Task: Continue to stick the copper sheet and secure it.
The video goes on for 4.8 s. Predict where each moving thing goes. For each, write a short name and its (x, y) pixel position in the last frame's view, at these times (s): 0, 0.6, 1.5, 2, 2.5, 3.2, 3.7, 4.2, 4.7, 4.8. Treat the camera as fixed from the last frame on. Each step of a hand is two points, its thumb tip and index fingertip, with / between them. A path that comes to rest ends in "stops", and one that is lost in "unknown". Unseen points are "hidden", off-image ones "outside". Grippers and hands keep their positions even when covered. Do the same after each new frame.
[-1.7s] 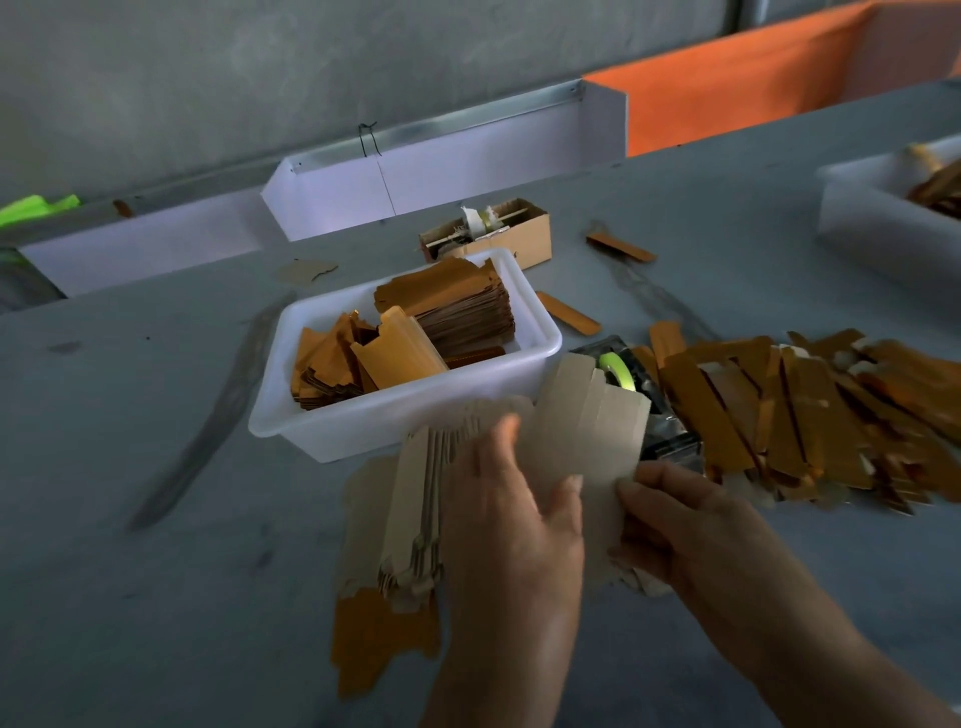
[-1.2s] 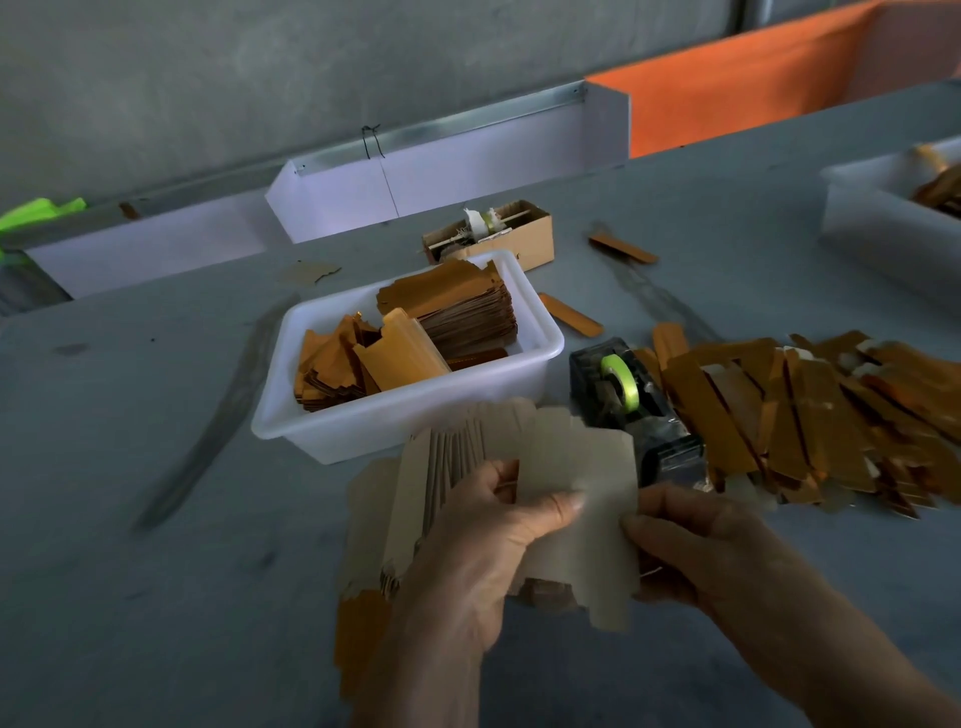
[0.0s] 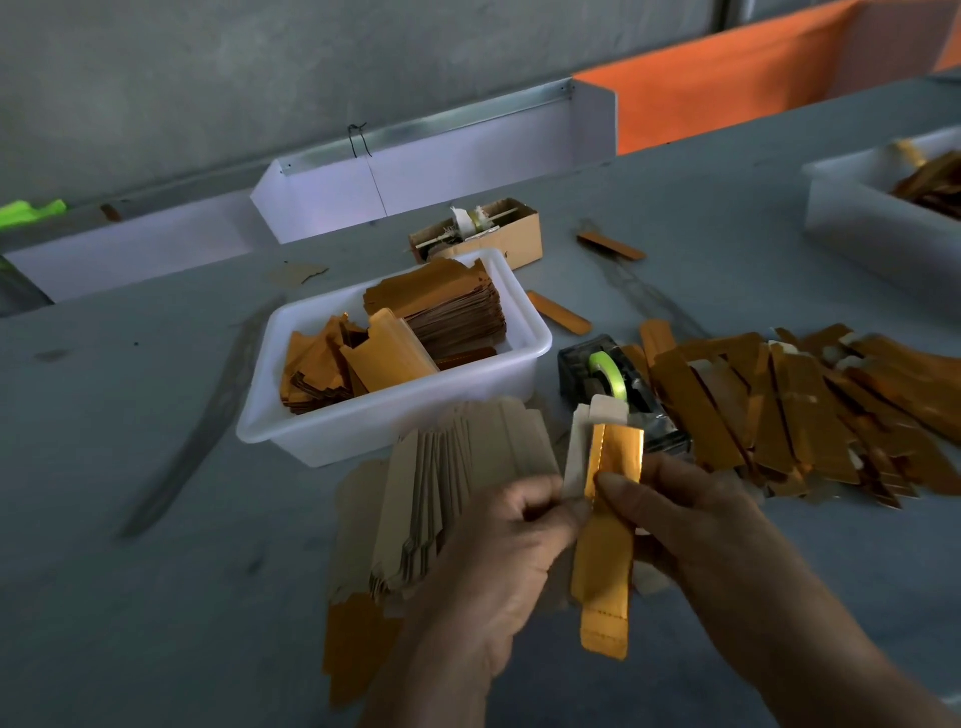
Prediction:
gold foil cardboard box blank: (605, 525) (615, 454) (606, 480) (626, 475) (631, 448) (667, 439) (669, 486) (663, 499) (660, 492) (662, 489)
left hand: (598, 491)/(618, 499) (598, 535)/(583, 473) (593, 477)/(597, 482) (605, 470)/(610, 471) (612, 441)/(617, 450) (649, 423)/(652, 425) (657, 466)/(655, 460) (656, 475)/(660, 469) (642, 470)/(655, 479) (643, 471)/(657, 478)
right hand: (601, 478)/(583, 479) (589, 474)/(580, 478) (682, 412)/(680, 430) (642, 415)/(646, 422) (669, 445)/(674, 459) (708, 443)/(706, 457) (673, 471)/(650, 464) (655, 475)/(674, 437) (644, 475)/(673, 444) (645, 471)/(678, 440)

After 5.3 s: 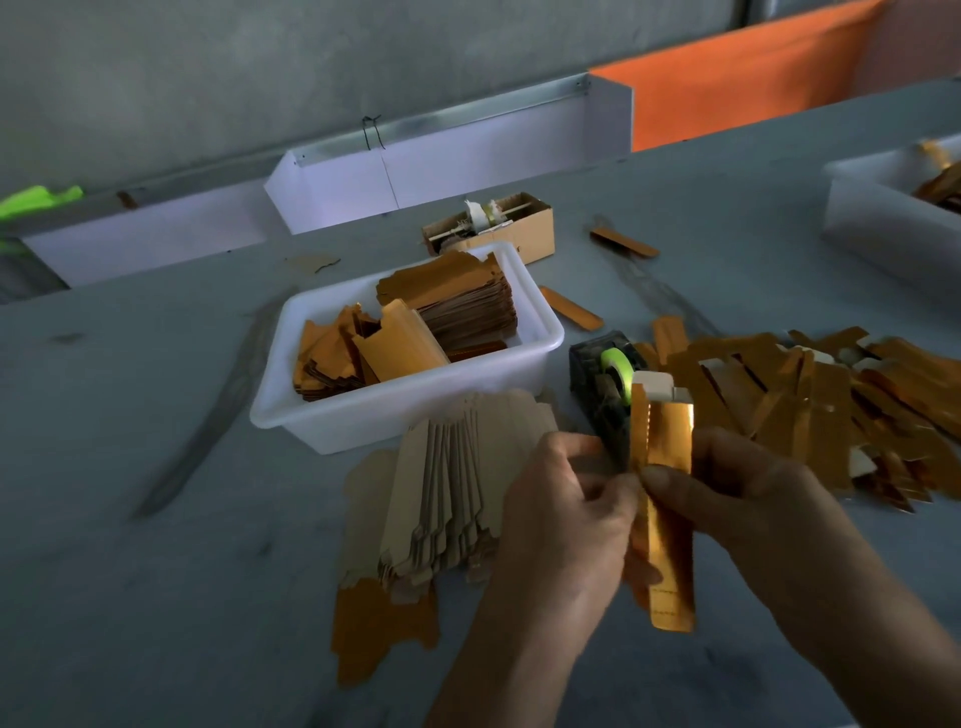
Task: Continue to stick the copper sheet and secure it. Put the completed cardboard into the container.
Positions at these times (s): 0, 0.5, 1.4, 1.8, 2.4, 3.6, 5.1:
gold foil cardboard box blank: (665, 503) (803, 407) (859, 418) stops
gold foil cardboard box blank: hidden hidden (560, 442) (562, 487) (540, 526) (604, 575) (624, 502)
left hand: (639, 457)/(625, 438) (432, 472)/(422, 503) (586, 588)/(568, 550) (541, 476)/(479, 419) (549, 501)/(524, 478) (593, 528)/(582, 521) (603, 478)/(621, 496)
right hand: (653, 485)/(631, 469) (774, 380)/(802, 365) (577, 492)/(554, 484) (587, 508)/(569, 503) (573, 538)/(573, 541) (589, 526)/(572, 511) (681, 415)/(672, 419)

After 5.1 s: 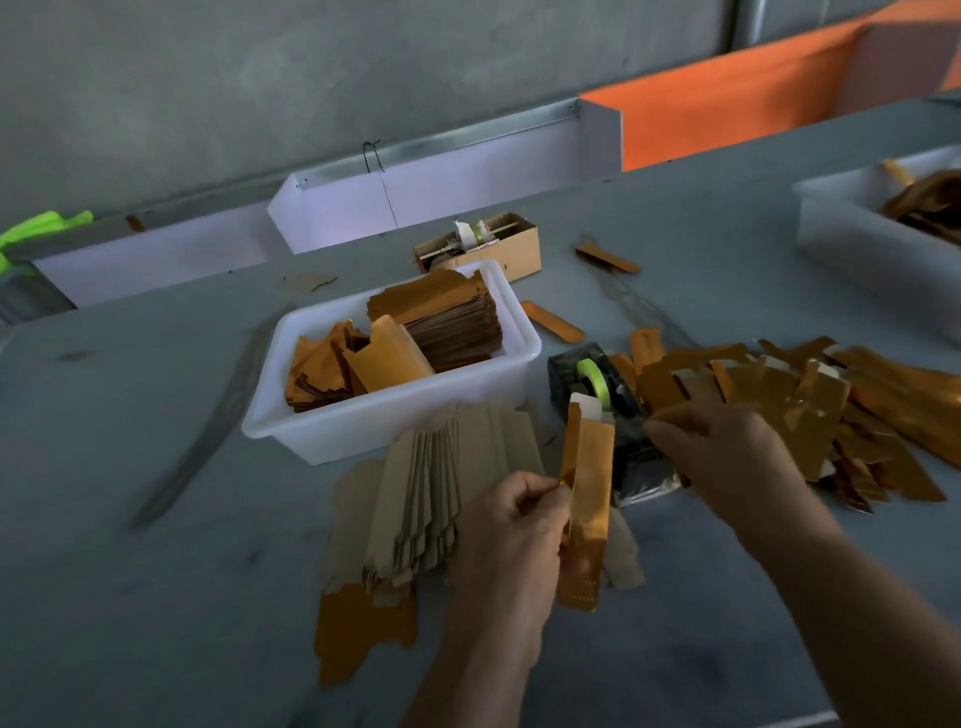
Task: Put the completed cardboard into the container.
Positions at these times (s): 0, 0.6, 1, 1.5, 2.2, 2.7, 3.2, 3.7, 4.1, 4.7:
gold foil cardboard box blank: (587, 503) (585, 498) (591, 489) (638, 447) (629, 477) (629, 502) (625, 488) (627, 485) (616, 461) (626, 476)
left hand: (568, 480)/(584, 497) (568, 479)/(579, 491) (571, 472)/(586, 485) (620, 433)/(630, 445) (613, 450)/(624, 467) (621, 478)/(636, 491) (621, 490)/(631, 486) (606, 473)/(625, 491) (600, 455)/(610, 461) (575, 470)/(579, 447)
right hand: (647, 421)/(640, 426) (631, 410)/(622, 416) (647, 450)/(647, 470) (650, 456)/(642, 459) (658, 488)/(645, 481) (622, 487)/(633, 442) (607, 479)/(634, 449) (613, 467)/(631, 445) (603, 476)/(626, 464) (628, 462)/(618, 446)

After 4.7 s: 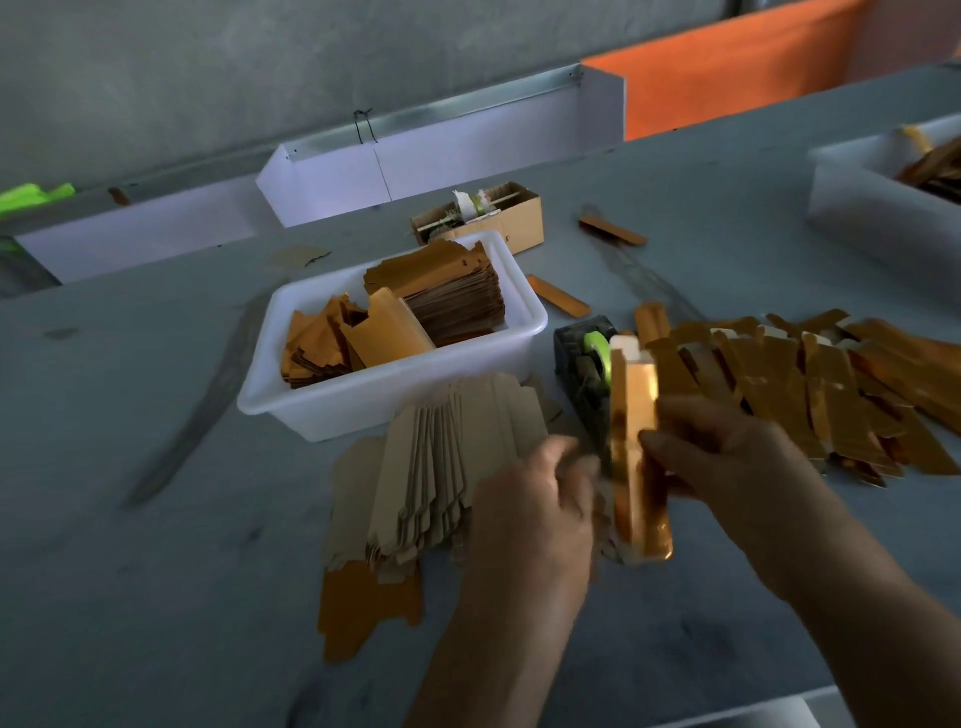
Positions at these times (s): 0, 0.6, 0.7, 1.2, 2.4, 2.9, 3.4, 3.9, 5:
gold foil cardboard box blank: (640, 450) (747, 386) hidden hidden hidden hidden hidden hidden hidden
gold foil cardboard box blank: hidden (404, 441) (406, 439) (423, 434) (566, 490) (566, 467) (613, 535) (621, 530) (579, 455)
left hand: (588, 445)/(591, 421) (426, 459)/(424, 484) (412, 462)/(415, 481) (436, 448)/(425, 468) (576, 490)/(550, 453) (583, 485)/(593, 477) (610, 503)/(623, 499) (613, 491)/(600, 498) (564, 439)/(570, 442)
right hand: (641, 436)/(633, 420) (771, 355)/(778, 333) (745, 386)/(743, 365) (645, 403)/(629, 385) (601, 523)/(572, 510) (580, 503)/(591, 505) (623, 485)/(605, 473) (611, 487)/(600, 475) (677, 393)/(669, 399)

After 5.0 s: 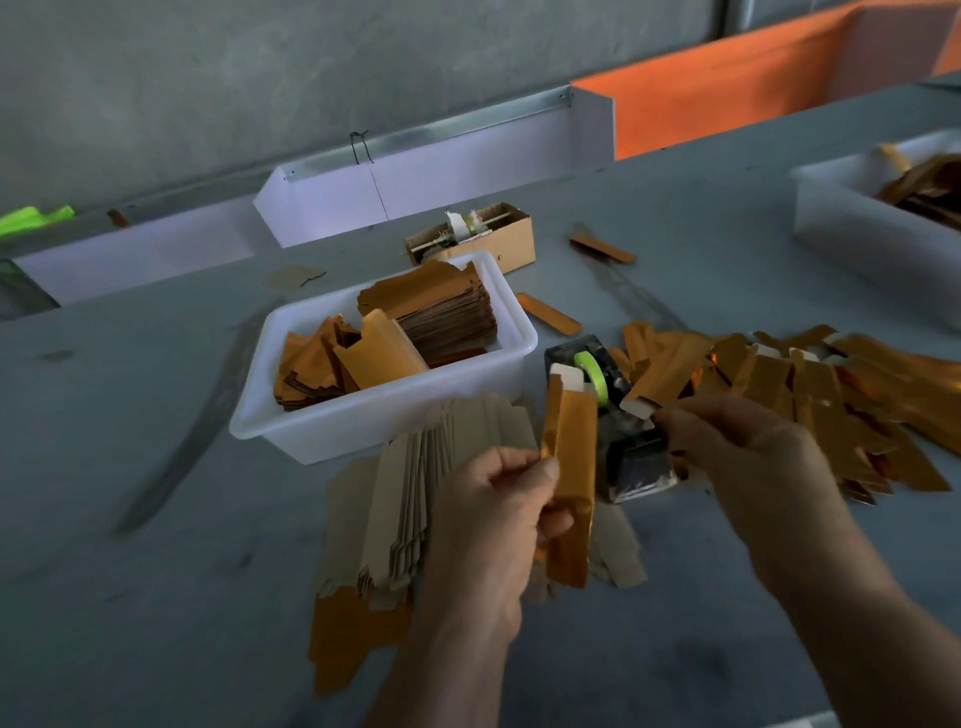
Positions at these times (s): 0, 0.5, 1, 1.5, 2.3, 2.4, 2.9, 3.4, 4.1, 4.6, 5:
gold foil cardboard box blank: (568, 477) (566, 472) (577, 479) (577, 479) (641, 446) (640, 447) (631, 486) (627, 494) (633, 434) (615, 451) (608, 461)
left hand: (553, 461)/(559, 464) (552, 459)/(558, 470) (566, 463)/(572, 473) (567, 460)/(570, 475) (630, 423)/(630, 433) (629, 421)/(629, 431) (624, 464)/(628, 460) (629, 478)/(635, 472) (606, 444)/(621, 447) (599, 446)/(604, 439) (584, 454)/(597, 461)
right hand: (664, 413)/(656, 420) (627, 424)/(628, 428) (623, 418)/(621, 425) (647, 447)/(649, 464) (668, 450)/(664, 461) (687, 440)/(683, 445) (640, 478)/(619, 476) (622, 473)/(643, 432) (606, 436)/(645, 403) (603, 448)/(605, 430) (602, 454)/(591, 435)

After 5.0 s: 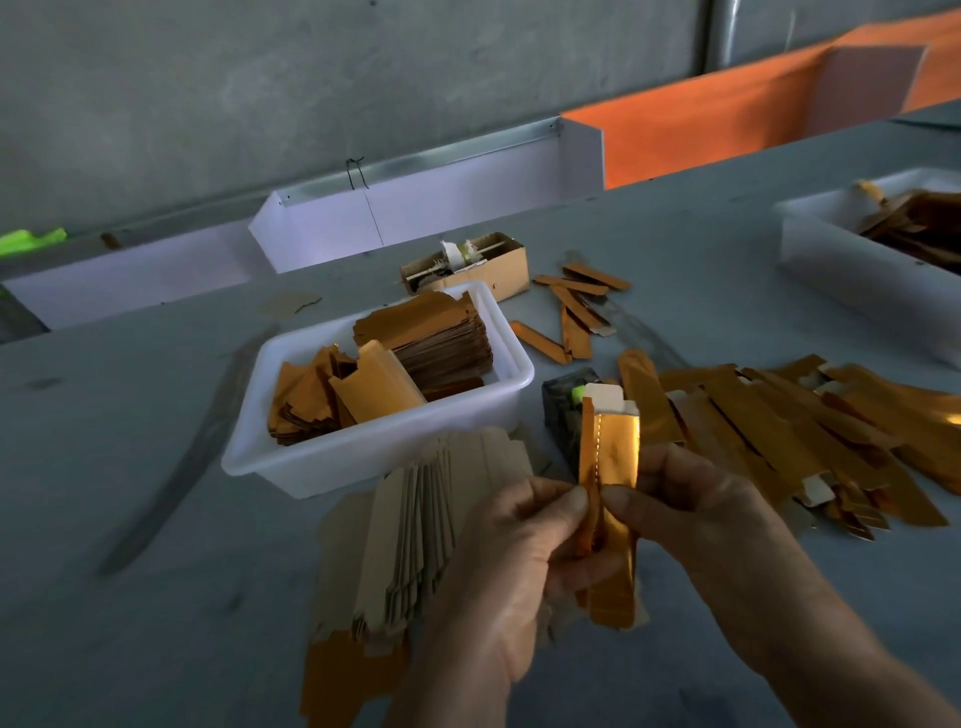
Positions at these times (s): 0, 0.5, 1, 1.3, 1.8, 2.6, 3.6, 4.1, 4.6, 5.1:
gold foil cardboard box blank: (608, 503) (752, 416) hidden hidden hidden hidden hidden hidden hidden hidden
gold foil cardboard box blank: hidden (388, 501) (385, 508) (488, 494) (530, 539) (532, 520) (581, 580) (610, 529) (597, 581) (572, 534)
left hand: (584, 495)/(596, 502) (402, 502)/(389, 514) (390, 518)/(392, 547) (491, 564)/(481, 560) (530, 518)/(477, 482) (546, 535)/(535, 517) (570, 548)/(579, 546) unknown
right hand: (602, 496)/(590, 477) (748, 395)/(760, 402) (659, 467)/(651, 446) (510, 529)/(487, 528) (567, 535)/(555, 558) (541, 563)/(562, 536) (573, 554)/(557, 539) (582, 520)/(566, 565) (599, 527)/(584, 549) (628, 459)/(634, 478)

